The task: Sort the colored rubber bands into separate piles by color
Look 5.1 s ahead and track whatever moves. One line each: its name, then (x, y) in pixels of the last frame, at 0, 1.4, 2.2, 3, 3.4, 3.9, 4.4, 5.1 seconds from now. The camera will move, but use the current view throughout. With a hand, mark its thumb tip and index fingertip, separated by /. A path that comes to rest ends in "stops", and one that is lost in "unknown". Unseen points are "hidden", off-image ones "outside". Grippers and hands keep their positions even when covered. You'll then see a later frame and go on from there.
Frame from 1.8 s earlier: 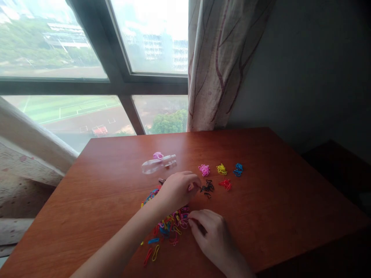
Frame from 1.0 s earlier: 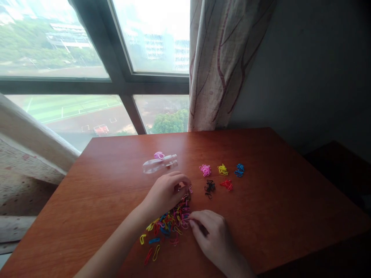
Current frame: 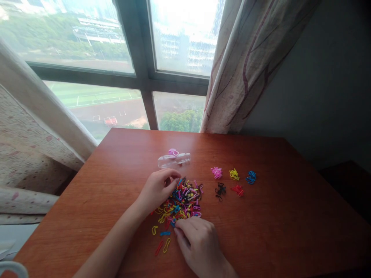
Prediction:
blue rubber band: (173, 224) (253, 179) hidden hidden hidden hidden hidden hidden
black rubber band: hidden hidden hidden hidden hidden (188, 194) (219, 183) hidden
left hand: (178, 180)/(180, 180) (179, 181)/(181, 181) (179, 182)/(182, 183) (187, 201)/(191, 198) (186, 199)/(188, 197) (185, 194)/(189, 197) (214, 181)/(218, 182) (196, 182)/(198, 184)
right hand: (180, 228)/(175, 233) (258, 180)/(258, 180) (208, 208)/(204, 208) stops

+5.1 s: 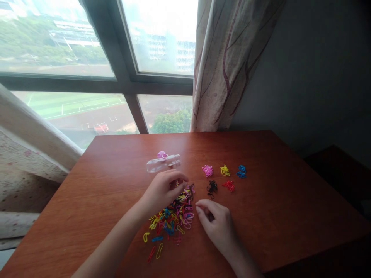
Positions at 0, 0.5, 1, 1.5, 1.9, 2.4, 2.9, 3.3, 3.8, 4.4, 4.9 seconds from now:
pink rubber band: hidden hidden (190, 217) (190, 216) (190, 213) (191, 213) (208, 169) hidden hidden hidden hidden
left hand: (186, 184)/(189, 186) (166, 183)/(167, 185) (164, 184)/(166, 185) (164, 184)/(166, 185) (164, 185)/(166, 185) (164, 184)/(166, 185) (164, 184)/(166, 186) (164, 186)/(167, 186) (165, 186)/(167, 186) (163, 189)/(165, 190) (162, 188)/(165, 191)
right hand: (200, 208)/(196, 209) (196, 212)/(192, 214) (197, 219)/(191, 218) (197, 218)/(192, 219) (196, 215)/(191, 217) (198, 212)/(193, 216) (213, 167)/(210, 167) (208, 192)/(203, 192) (200, 210)/(195, 213) stops

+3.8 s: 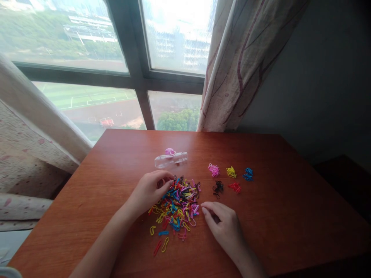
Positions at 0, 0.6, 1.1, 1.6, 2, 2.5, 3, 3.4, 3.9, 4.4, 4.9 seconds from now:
red rubber band: hidden hidden (170, 185) (169, 183) (168, 183) (236, 184) hidden hidden hidden hidden hidden
left hand: (172, 182)/(174, 182) (169, 185)/(172, 186) (169, 184)/(171, 187) (167, 184)/(169, 185) (166, 183)/(168, 185) (229, 187)/(231, 188) (219, 181)/(223, 179) (181, 176)/(183, 178) (179, 179)/(181, 180) stops
right hand: (206, 209)/(200, 210) (206, 208)/(200, 209) (207, 208)/(201, 209) (207, 208)/(201, 209) (207, 208)/(201, 209) (206, 208)/(200, 211) (206, 208)/(200, 210) (201, 218)/(196, 221) (198, 215)/(194, 215) (197, 216)/(192, 216) (205, 215)/(202, 220)

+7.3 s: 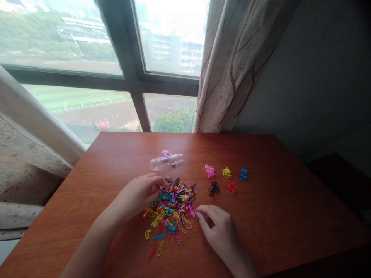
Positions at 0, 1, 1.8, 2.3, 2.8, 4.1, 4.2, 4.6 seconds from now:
black rubber band: (165, 186) (195, 190) (215, 185) hidden hidden hidden hidden hidden
yellow rubber band: hidden hidden hidden (182, 229) (181, 228) (228, 176) (229, 173) (228, 172)
left hand: (160, 190)/(165, 191) (190, 189)/(195, 190) (212, 181)/(215, 180) (172, 179)/(175, 179) stops
right hand: (201, 213)/(196, 216) (201, 212)/(197, 216) (202, 213)/(197, 216) (196, 223)/(191, 226) (188, 233)/(184, 237) (231, 178)/(230, 180) (232, 172)/(231, 175) (233, 168)/(233, 170)

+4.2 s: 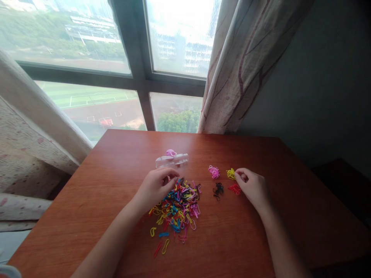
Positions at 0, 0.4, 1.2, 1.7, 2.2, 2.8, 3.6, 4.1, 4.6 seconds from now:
pink rubber band: hidden hidden hidden hidden (196, 194) (216, 170) hidden hidden hidden
left hand: (177, 179)/(179, 180) (176, 178)/(178, 179) (187, 200)/(192, 199) (198, 218)/(196, 219) (195, 192)/(195, 195) (214, 166)/(216, 166) (181, 180)/(180, 183) (173, 178)/(173, 180) (174, 179)/(174, 181)
right hand: (237, 173)/(236, 176) (238, 170)/(237, 171) (210, 209)/(207, 211) (211, 209)/(207, 210) (210, 209)/(207, 210) (211, 207)/(206, 209) (210, 209)/(206, 211) (202, 213)/(197, 214) (199, 213)/(193, 216)

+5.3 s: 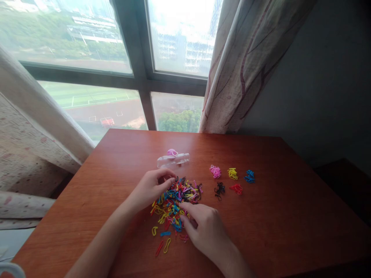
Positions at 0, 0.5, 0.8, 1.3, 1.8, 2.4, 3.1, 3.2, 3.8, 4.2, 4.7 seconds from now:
blue rubber band: (179, 210) (183, 211) (187, 211) (190, 210) (197, 207) (253, 177) (255, 175) (253, 174) (251, 175) hidden hidden
right hand: (184, 217)/(178, 208) (191, 213)/(184, 213) (195, 215)/(189, 215) (198, 215)/(194, 216) (203, 212)/(200, 213) (257, 179)/(256, 177) (259, 178)/(259, 176) (258, 176)/(258, 175) (254, 182)/(254, 180) (220, 205)/(215, 203) (211, 212)/(206, 211)

